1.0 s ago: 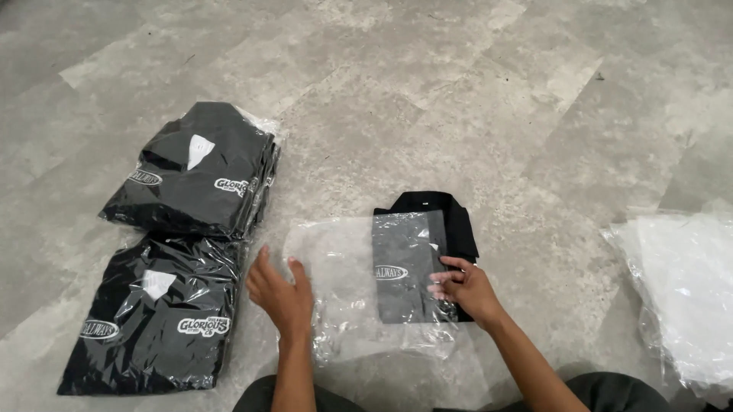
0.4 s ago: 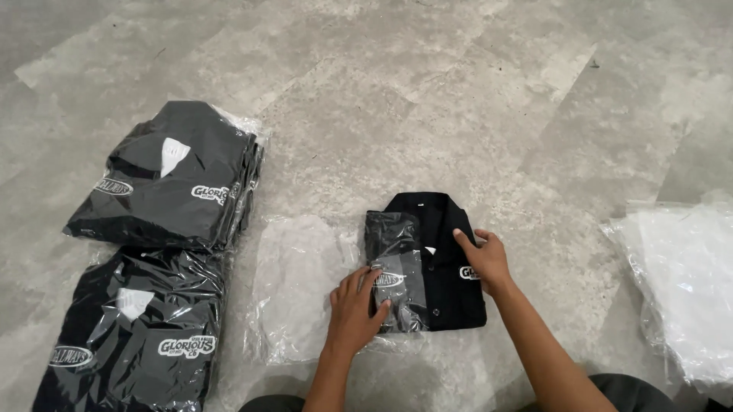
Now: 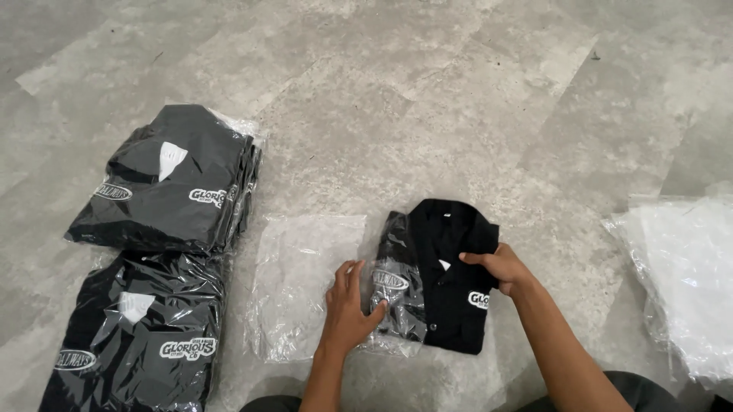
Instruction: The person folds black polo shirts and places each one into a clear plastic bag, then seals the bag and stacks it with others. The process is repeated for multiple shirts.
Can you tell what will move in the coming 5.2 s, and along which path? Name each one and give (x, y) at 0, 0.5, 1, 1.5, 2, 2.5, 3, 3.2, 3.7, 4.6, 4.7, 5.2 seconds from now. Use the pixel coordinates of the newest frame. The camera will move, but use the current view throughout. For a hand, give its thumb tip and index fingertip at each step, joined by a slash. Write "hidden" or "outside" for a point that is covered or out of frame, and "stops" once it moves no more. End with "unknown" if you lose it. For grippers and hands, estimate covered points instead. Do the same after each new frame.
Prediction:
folded black polo shirt: (436, 276) (509, 213) (514, 243) (515, 245) (523, 282) (514, 289) (501, 286) (499, 286) (499, 284) (499, 308) (490, 315) (463, 328)
clear plastic bag: (330, 288) (340, 291) (340, 291) (340, 291) (340, 291) (340, 291) (340, 291) (340, 291) (340, 291) (345, 264) (347, 257) (353, 252)
left hand: (385, 301)/(364, 262) (378, 306)/(368, 276) (376, 304)/(369, 279) (376, 302)/(371, 280) (378, 302)/(371, 283) (489, 308)/(447, 287) (504, 309)/(453, 289) (493, 303)/(448, 287) (490, 294)/(456, 287) (392, 310)/(383, 295) (390, 309)/(382, 299) (384, 306)/(382, 307)
right hand: (461, 255)/(464, 247) (529, 232)/(528, 225) (566, 277)/(565, 276) (563, 259)/(563, 274) (562, 280)/(563, 271) (561, 291)/(556, 259) (492, 348)/(521, 265) (481, 343)/(515, 267) (489, 328)/(519, 266) (493, 327)/(514, 270) (485, 336)/(505, 276) (471, 361)/(480, 292)

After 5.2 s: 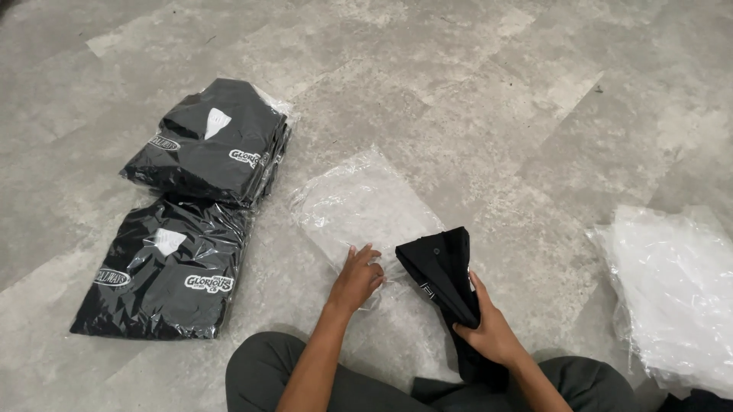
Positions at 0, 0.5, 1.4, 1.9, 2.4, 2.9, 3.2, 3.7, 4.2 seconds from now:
folded black polo shirt: (451, 295) (446, 295) (421, 274) (419, 292) (408, 276) (414, 281) (416, 286) (390, 241) (368, 210)
clear plastic bag: (364, 221) (365, 209) (371, 209) (360, 217) (372, 232) (375, 231) (376, 233) (376, 228) (370, 219)
left hand: (383, 278)/(381, 279) (381, 252)/(384, 251) (391, 267)/(392, 261) (386, 270)/(390, 262) (387, 298)/(343, 292) (361, 296)/(361, 292) (386, 289)/(358, 285) (400, 302)/(373, 288) (395, 298)/(368, 287)
right hand: (455, 325)/(470, 268) (457, 333)/(466, 276) (422, 299)/(425, 270) (424, 315)/(421, 287) (416, 297)/(416, 273) (418, 301)/(425, 273) (418, 306)/(427, 286) (389, 266)/(400, 251) (372, 237)/(393, 204)

